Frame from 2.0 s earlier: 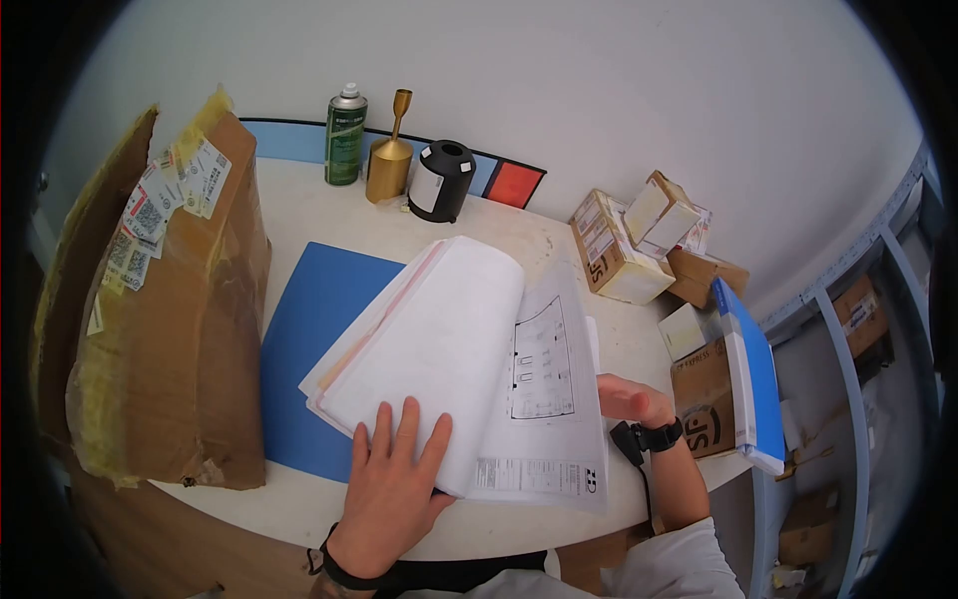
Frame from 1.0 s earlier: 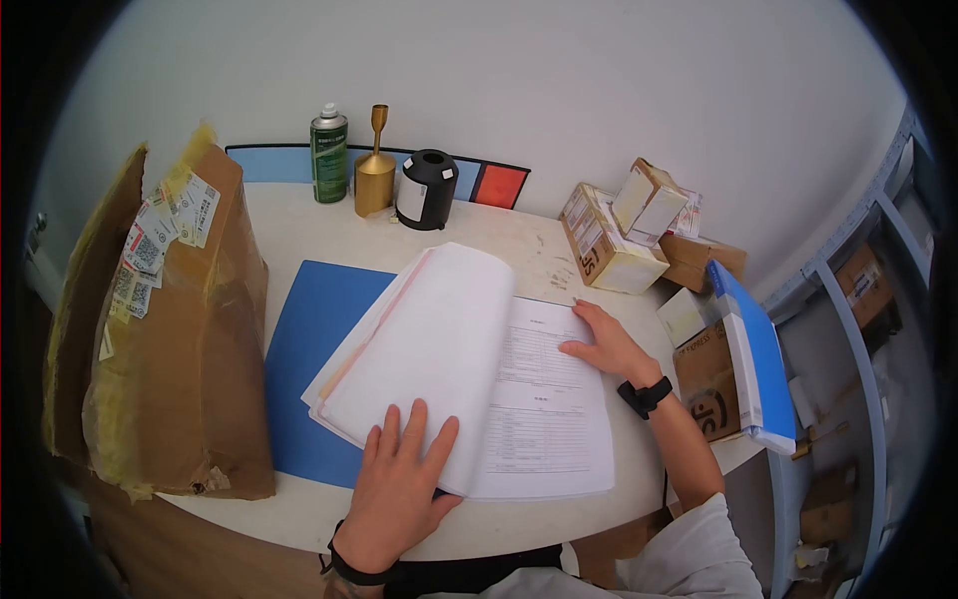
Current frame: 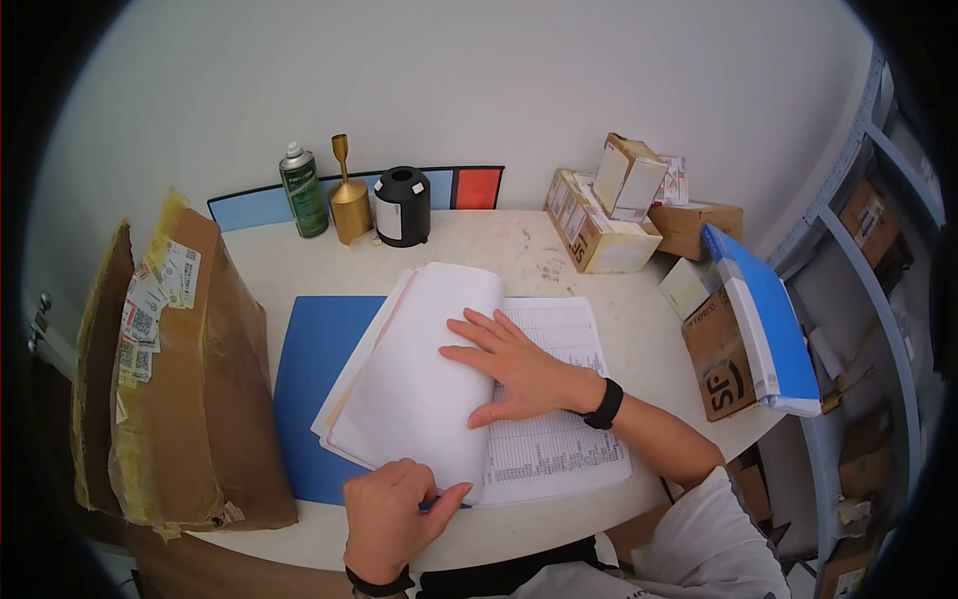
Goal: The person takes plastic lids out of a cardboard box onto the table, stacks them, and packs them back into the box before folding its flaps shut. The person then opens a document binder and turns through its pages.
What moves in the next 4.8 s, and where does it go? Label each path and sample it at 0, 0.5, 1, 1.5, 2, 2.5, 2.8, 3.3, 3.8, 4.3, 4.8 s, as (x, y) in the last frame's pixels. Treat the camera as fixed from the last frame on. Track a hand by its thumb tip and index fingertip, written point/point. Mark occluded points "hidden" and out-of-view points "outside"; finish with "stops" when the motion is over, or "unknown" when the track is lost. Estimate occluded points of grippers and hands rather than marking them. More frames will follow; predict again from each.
left hand: (464, 508)/(434, 477) (449, 475)/(416, 441) (445, 471)/(413, 443) (418, 473)/(408, 454) (483, 507)/(480, 448) (483, 506)/(476, 443) (482, 505)/(477, 443) (484, 516)/(467, 461) (489, 520)/(491, 461) stops
right hand: (475, 430)/(447, 350) (560, 340)/(573, 294) (567, 350)/(575, 302) (495, 502)/(450, 418) (544, 347)/(554, 295) (560, 325)/(579, 300) (615, 366)/(579, 362) (529, 516)/(468, 432) (522, 362)/(525, 293) (567, 321)/(580, 290) (602, 445)/(531, 419)

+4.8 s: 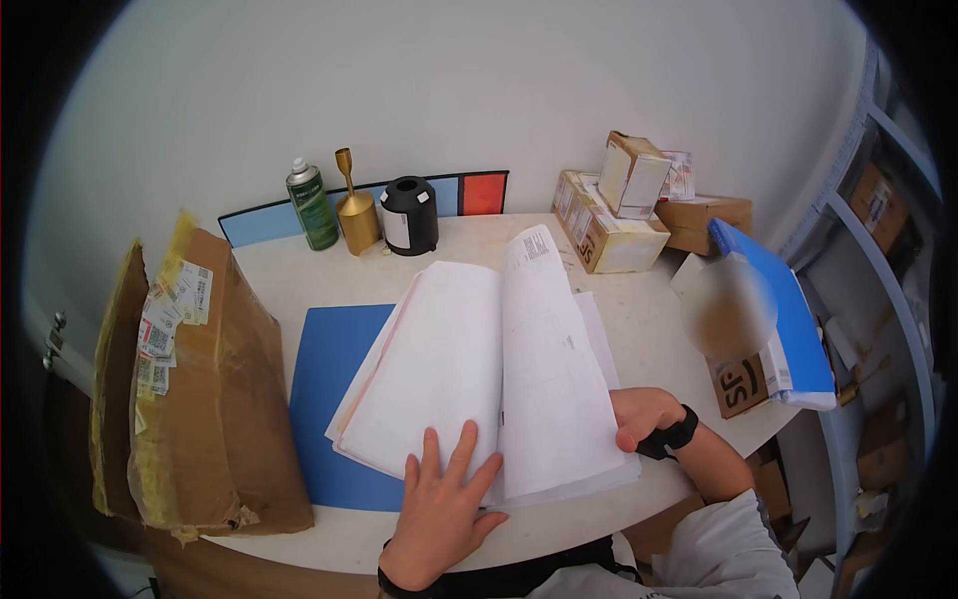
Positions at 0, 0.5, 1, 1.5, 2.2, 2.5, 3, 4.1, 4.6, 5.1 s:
left hand: (498, 520)/(495, 466) (503, 523)/(505, 464) (503, 519)/(497, 460) (495, 541)/(469, 507) (502, 518)/(492, 464) (500, 517)/(491, 463) (487, 519)/(466, 474) (501, 517)/(497, 463) (501, 517)/(498, 465) (532, 548)/(523, 504)
right hand: (608, 447)/(540, 422) (510, 398)/(496, 332) (574, 332)/(581, 296) (572, 464)/(520, 421) (563, 330)/(572, 294) (568, 336)/(576, 302) (562, 528)/(478, 453) (565, 322)/(581, 297) (625, 434)/(569, 405) (524, 432)/(498, 357)

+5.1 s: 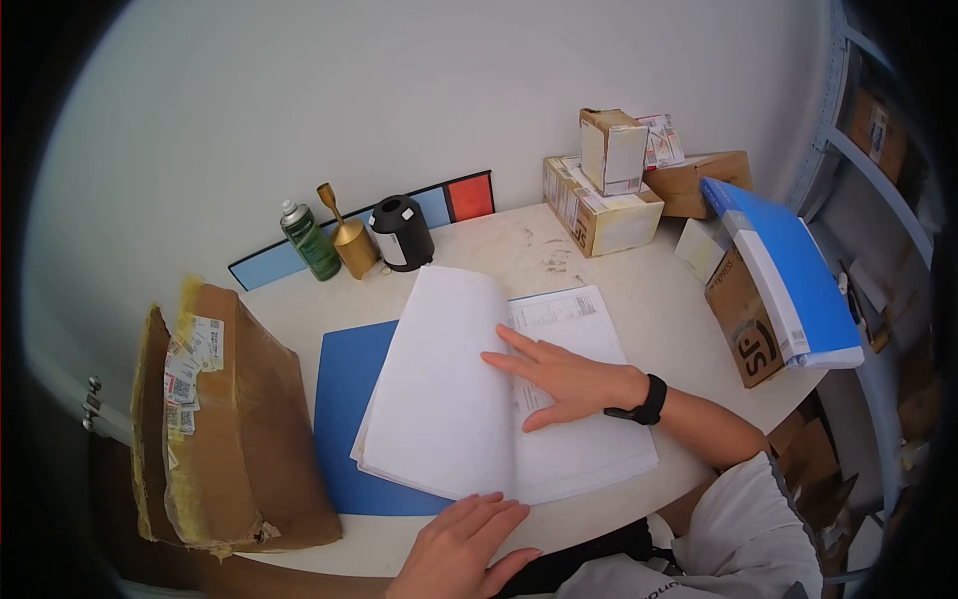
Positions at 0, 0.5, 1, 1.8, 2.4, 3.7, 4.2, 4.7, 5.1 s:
dark blue binder with documents: (479, 401) (481, 400) (475, 404) (481, 401) (478, 403) (518, 392) (517, 391) (487, 399) (577, 376)
left hand: (531, 545)/(518, 502) (520, 512)/(511, 457) (519, 511)/(508, 458) (516, 519)/(500, 475) (524, 514)/(512, 464) (430, 445)/(414, 433) (365, 422)/(320, 434) (370, 399)/(313, 409) (348, 460)/(408, 398)
right hand: (526, 430)/(491, 360) (563, 333)/(569, 290) (565, 332)/(573, 294) (554, 493)/(492, 439) (560, 350)/(555, 297) (604, 297)/(596, 286) (612, 291)/(604, 282) (607, 280)/(599, 257) (605, 378)/(590, 329)

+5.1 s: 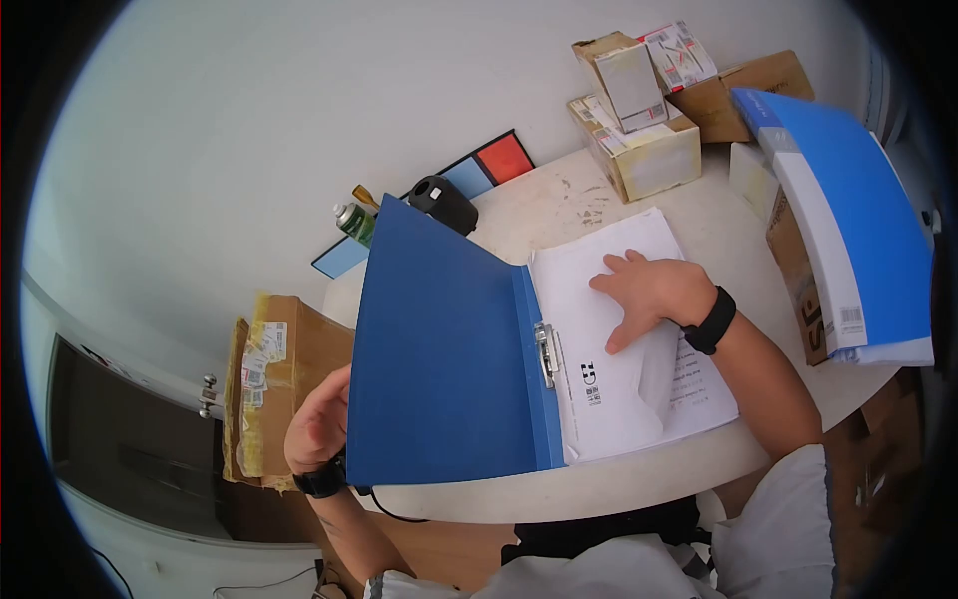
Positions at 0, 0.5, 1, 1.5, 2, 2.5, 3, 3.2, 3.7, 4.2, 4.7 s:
dark blue binder with documents: (539, 355) (630, 342) (693, 409) stops
bright blue white-spined binder with text pages: (846, 222) (846, 222) (854, 218) (581, 357) (559, 354) (564, 340) (518, 362) (512, 359) (512, 364) (514, 357) (528, 356)
left hand: (312, 420)/(381, 374) (616, 405)/(604, 337) (601, 406)/(590, 343) (485, 428)/(478, 388) (540, 475)/(509, 411) (482, 469)/(475, 438) (538, 506)/(531, 485) (573, 471)/(558, 416) (555, 476)/(545, 405) (588, 508)/(590, 447) (604, 483)/(597, 409)
right hand: (620, 347)/(612, 289) (718, 316)/(713, 288) (867, 314)/(820, 290) (550, 513)/(540, 504) (671, 261)/(670, 244) (623, 204)/(610, 185) (609, 251)/(612, 235) (609, 261)/(613, 243) (608, 261)/(607, 239) (608, 269)/(627, 264) (565, 365)/(548, 329)

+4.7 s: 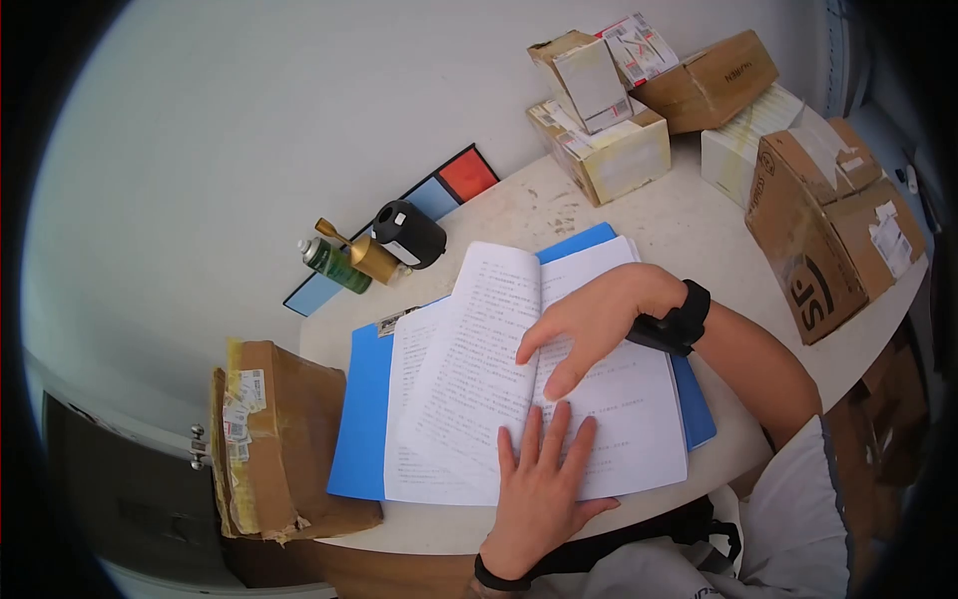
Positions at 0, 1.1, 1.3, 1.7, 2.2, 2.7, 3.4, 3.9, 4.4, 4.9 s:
left hand: (614, 499)/(596, 426) (398, 460)/(339, 445) (481, 477)/(463, 458) (655, 528)/(669, 501) (607, 502)/(596, 438) (585, 473)/(578, 447) (440, 471)/(390, 439) (643, 557)/(638, 539) (584, 503)/(560, 440) (569, 476)/(567, 454)
right hand: (558, 387)/(533, 350) (601, 267)/(598, 254) (579, 257)/(588, 231) (567, 464)/(486, 428) (589, 278)/(581, 242) (584, 232)/(591, 240) (578, 263)/(587, 240) (579, 453)/(510, 422) (584, 298)/(568, 255) (565, 230)/(578, 244)

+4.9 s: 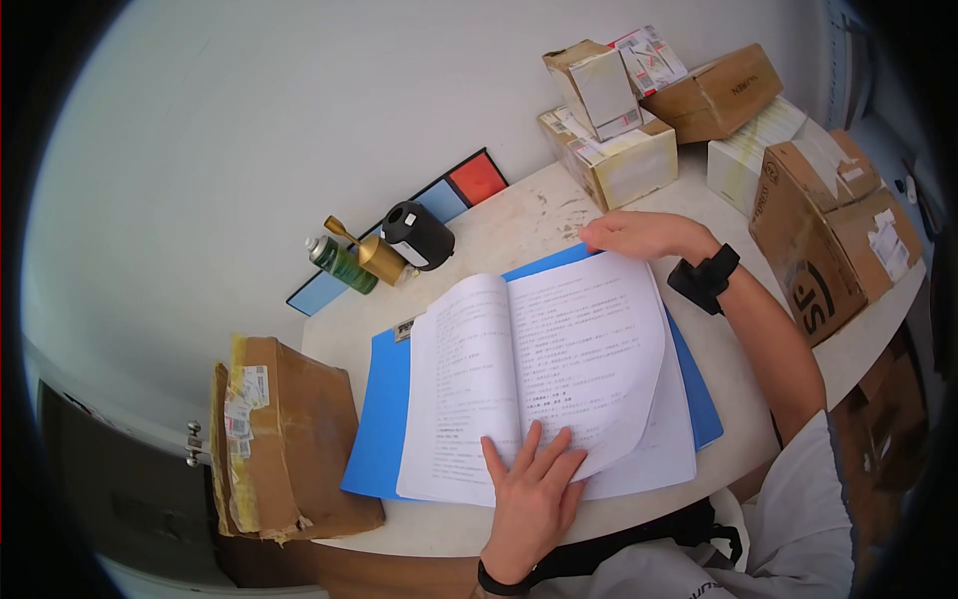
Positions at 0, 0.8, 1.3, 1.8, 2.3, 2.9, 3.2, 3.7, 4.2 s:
left hand: (579, 474)/(578, 453) (443, 486)/(417, 483) (647, 539)/(647, 513) (572, 490)/(565, 444) (416, 470)/(376, 448) (646, 573)/(656, 547) (594, 495)/(574, 442) (469, 464)/(456, 453) (490, 482)/(481, 472)
right hand: (578, 234)/(588, 248) (589, 272)/(598, 240) (570, 476)/(500, 421) (582, 273)/(589, 256) (594, 269)/(603, 251) (596, 434)/(508, 406) (562, 360)/(547, 300) (585, 225)/(596, 234) (592, 265)/(604, 230)

